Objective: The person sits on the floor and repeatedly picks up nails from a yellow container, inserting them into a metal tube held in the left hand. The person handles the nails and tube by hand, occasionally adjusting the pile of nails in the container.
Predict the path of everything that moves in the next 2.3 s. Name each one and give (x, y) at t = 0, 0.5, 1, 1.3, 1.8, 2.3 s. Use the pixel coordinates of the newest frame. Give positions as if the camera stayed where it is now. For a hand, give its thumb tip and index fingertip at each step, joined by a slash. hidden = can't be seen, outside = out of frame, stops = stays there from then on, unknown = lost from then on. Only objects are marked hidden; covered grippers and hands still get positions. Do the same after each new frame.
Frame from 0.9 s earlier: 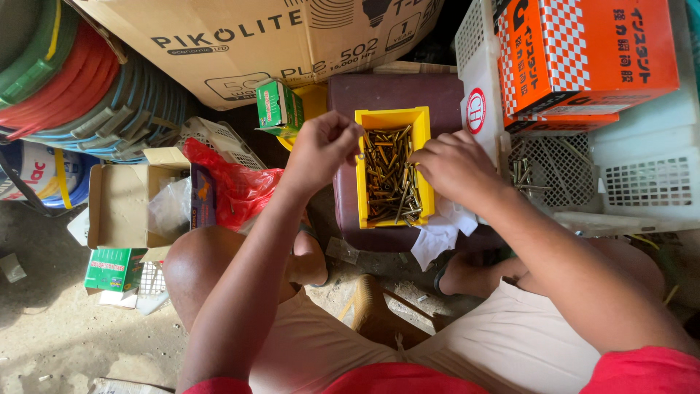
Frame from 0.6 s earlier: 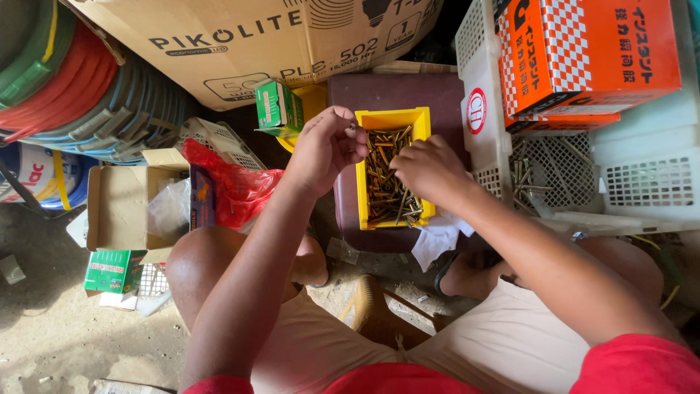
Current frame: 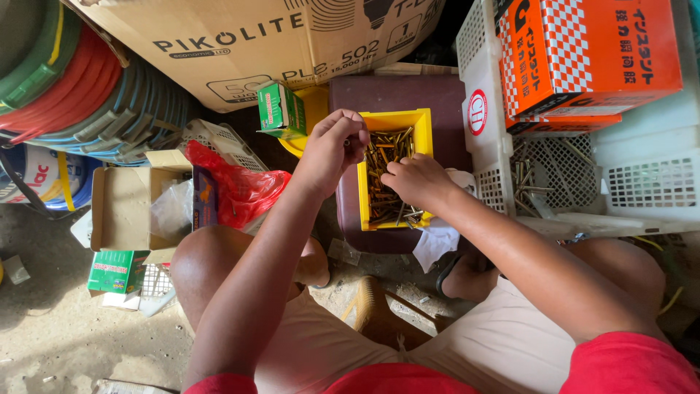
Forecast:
long metal nail: hidden hidden (406, 120) (376, 94) (350, 83) (366, 90)
left hand: (359, 124)/(364, 125) (360, 123)/(368, 127) (392, 140)/(400, 144) (365, 118)/(374, 121) (341, 110)/(353, 113) (357, 118)/(367, 118)
right hand: (393, 178)/(396, 185) (415, 121)/(414, 118) (414, 109)/(409, 113) (418, 122)/(413, 122) (419, 136)/(415, 131) (397, 164)/(403, 169)

